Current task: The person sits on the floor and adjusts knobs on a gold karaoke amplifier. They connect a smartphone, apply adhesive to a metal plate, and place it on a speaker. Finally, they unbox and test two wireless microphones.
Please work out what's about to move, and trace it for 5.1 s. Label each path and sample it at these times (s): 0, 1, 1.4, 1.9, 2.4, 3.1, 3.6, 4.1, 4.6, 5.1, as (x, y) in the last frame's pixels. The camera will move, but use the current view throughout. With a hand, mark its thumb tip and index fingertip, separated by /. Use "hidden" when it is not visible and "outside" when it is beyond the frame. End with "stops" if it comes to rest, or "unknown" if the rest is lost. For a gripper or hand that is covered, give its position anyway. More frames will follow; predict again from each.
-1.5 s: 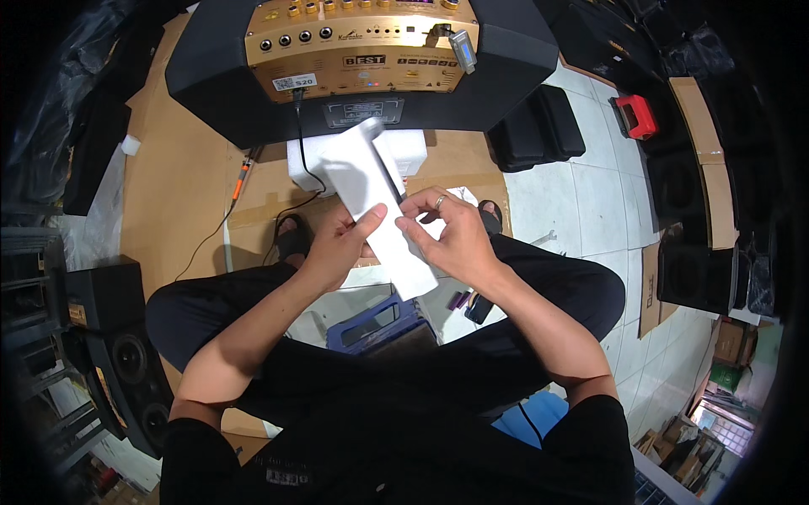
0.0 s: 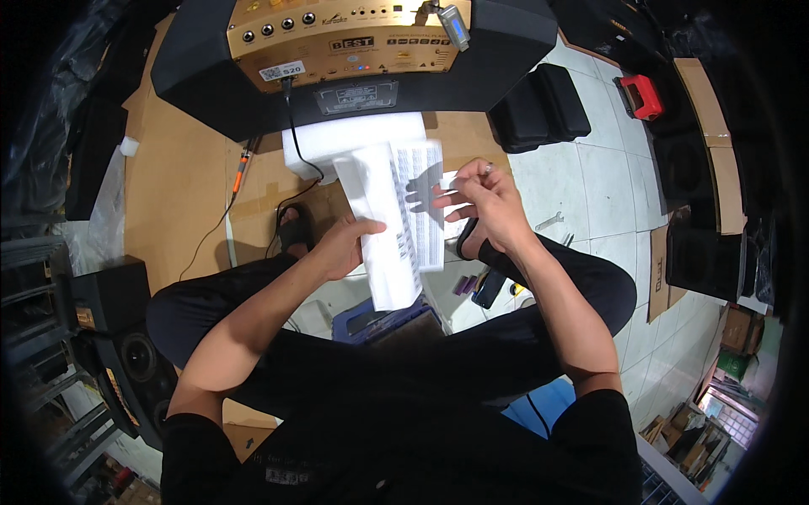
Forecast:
white sticker sheet: (380, 227) (352, 238) stops
small white sticker: (449, 181) (390, 104) (364, 95) (335, 103) (329, 91) (343, 94) (326, 85) (326, 82) stops
left hand: (382, 227)/(391, 218) (345, 113)/(348, 101) (353, 123)/(344, 89) (325, 115)/(313, 85) (305, 97)/(214, 91) (313, 99)/(224, 90) (322, 96)/(227, 90) (326, 88)/(228, 90) (332, 84)/(224, 90) (324, 82)/(225, 87)
right hand: (457, 182)/(456, 181) (396, 114)/(402, 111) (365, 110)/(368, 99) (342, 104)/(344, 103) (337, 92)/(341, 94) (349, 96)/(352, 97) (336, 90)/(339, 89) (336, 90)/(338, 88) (354, 90)/(357, 93) (363, 95)/(365, 98)

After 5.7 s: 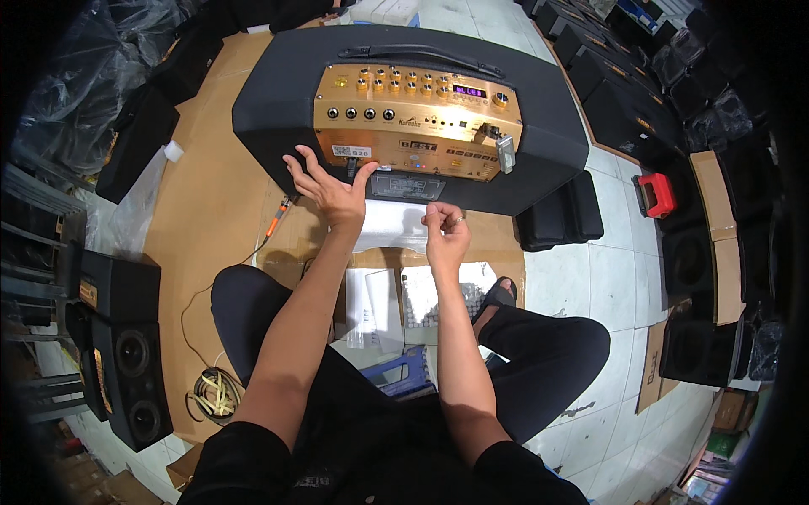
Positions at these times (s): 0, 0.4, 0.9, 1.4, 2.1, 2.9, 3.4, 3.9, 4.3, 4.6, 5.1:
smartphone in blue case: hidden hidden hidden hidden (495, 374) (484, 372) (481, 371) (490, 376) (556, 372) (561, 369) (614, 321)
silver USB device: (506, 154) (506, 154) (506, 154) (506, 154) (506, 154) (506, 154) (501, 147) (621, 184) hidden hidden hidden
left hand: (373, 166)/(297, 146) (389, 167)/(299, 145) (357, 155)/(292, 141) (306, 121)/(284, 93) (262, 99)/(228, 94) (329, 94)/(325, 80) (473, 134)/(492, 116) (558, 184)/(565, 163) (492, 377)/(488, 361) (480, 359)/(481, 343) (533, 324)/(543, 306)
right hand: (431, 206)/(431, 208) (439, 211)/(437, 214) (449, 192)/(497, 167) (419, 228)/(420, 232) (584, 316)/(588, 303) (487, 355)/(496, 357) (472, 369)/(491, 372) (489, 373)/(504, 381) (551, 394)/(570, 372) (555, 392)/(578, 369) (597, 367)/(637, 317)

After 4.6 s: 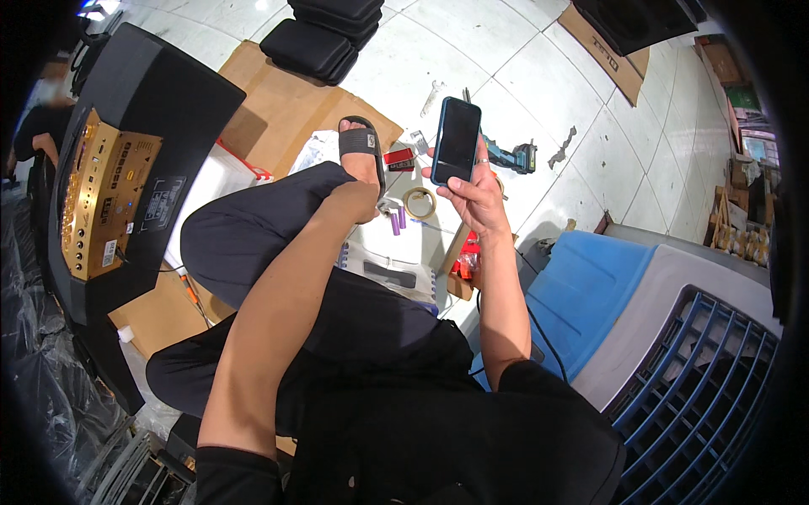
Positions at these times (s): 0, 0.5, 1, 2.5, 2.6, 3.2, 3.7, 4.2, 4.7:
smartphone in blue case: (456, 143) (322, 70) (76, 204) (143, 188) (143, 189) (147, 197) (144, 214) (136, 226) (141, 228)
left hand: (377, 214)/(367, 199) (194, 231)/(199, 197) (218, 256)/(212, 236) (239, 275)/(227, 247) (239, 276)/(228, 248) (232, 281)/(224, 254) (110, 258)/(124, 232) (95, 258)/(102, 209) (95, 261)/(109, 207)
right hand: (451, 181)/(468, 127) (319, 156)/(337, 29) (92, 233)/(71, 189) (126, 207)/(127, 185) (123, 205)/(126, 185) (138, 241)/(122, 199) (129, 248)/(117, 216) (122, 247)/(119, 218) (123, 252)/(121, 226)

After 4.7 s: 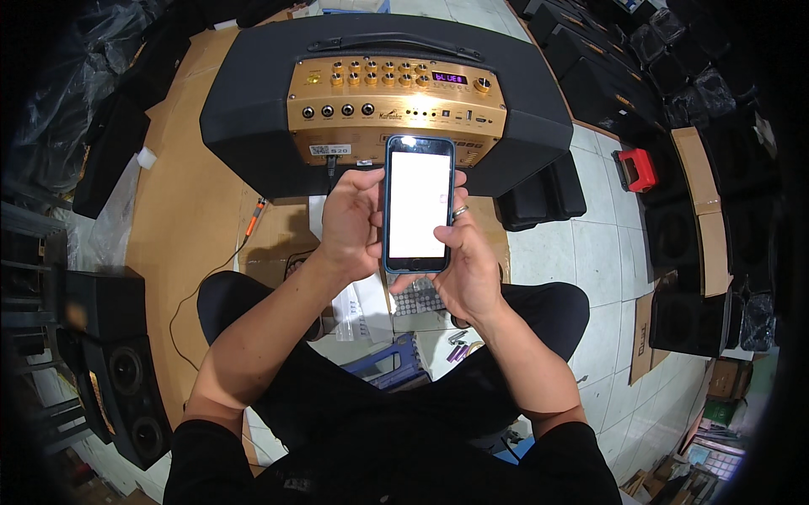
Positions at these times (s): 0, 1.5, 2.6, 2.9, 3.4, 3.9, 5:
smartphone in blue case: (418, 205) (420, 204) (422, 204) (421, 202) (602, 326) (470, 351) (479, 323)
left hand: (380, 167)/(440, 162) (376, 174)/(430, 175) (377, 171)/(438, 169) (361, 159)/(435, 159) (339, 139)/(390, 149) (378, 172)/(396, 192) (306, 37)/(306, 30)
right hand: (441, 228)/(420, 183) (441, 233)/(424, 178) (441, 234)/(427, 176) (446, 224)/(427, 177) (606, 332)/(586, 308) (484, 357)/(475, 353) (483, 79)/(487, 58)

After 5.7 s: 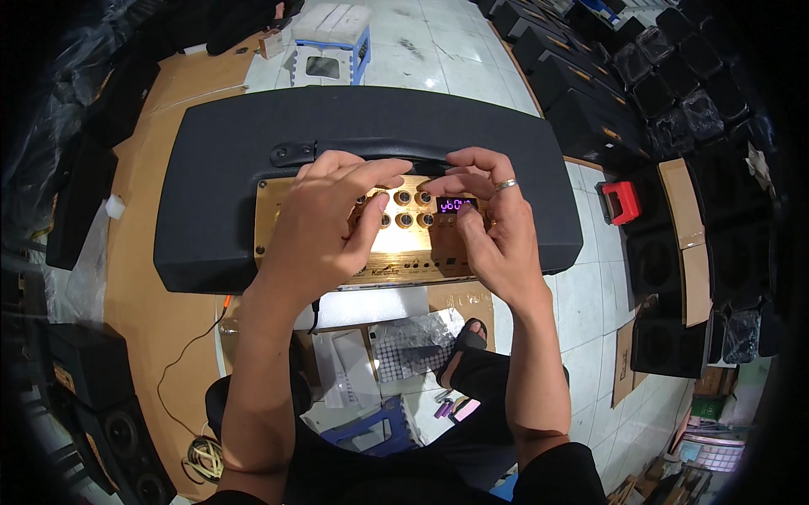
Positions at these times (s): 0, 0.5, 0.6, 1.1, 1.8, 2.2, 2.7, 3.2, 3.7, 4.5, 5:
left hand: (375, 201)/(400, 166) (375, 209)/(402, 167) (374, 208)/(401, 166) (373, 209)/(402, 168) (358, 200)/(386, 159) (355, 196)/(384, 156) (324, 196)/(357, 162) (324, 182)/(359, 181) (304, 155)/(337, 173) (271, 168)/(294, 144) (272, 175)/(301, 166)
right hand: (465, 208)/(457, 161) (464, 207)/(454, 158) (464, 206)/(454, 157) (463, 206)/(454, 156) (471, 207)/(461, 148) (472, 206)/(463, 146) (470, 205)/(460, 144) (466, 203)/(456, 142) (480, 205)/(473, 143) (478, 202)/(466, 141) (475, 205)/(464, 143)

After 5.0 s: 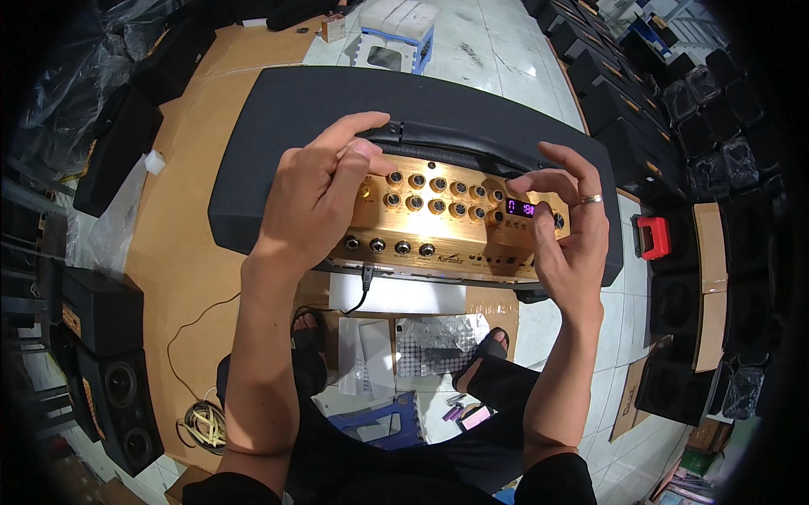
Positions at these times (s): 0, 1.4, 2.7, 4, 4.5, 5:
left hand: (363, 143)/(386, 143) (386, 204)/(382, 189) (406, 208)/(432, 148) (382, 188)/(393, 118) stops
right hand: (543, 209)/(545, 151) (431, 211)/(434, 151) (449, 215)/(458, 154) (465, 220)/(482, 156) (483, 219)/(497, 159) (489, 217)/(501, 157)

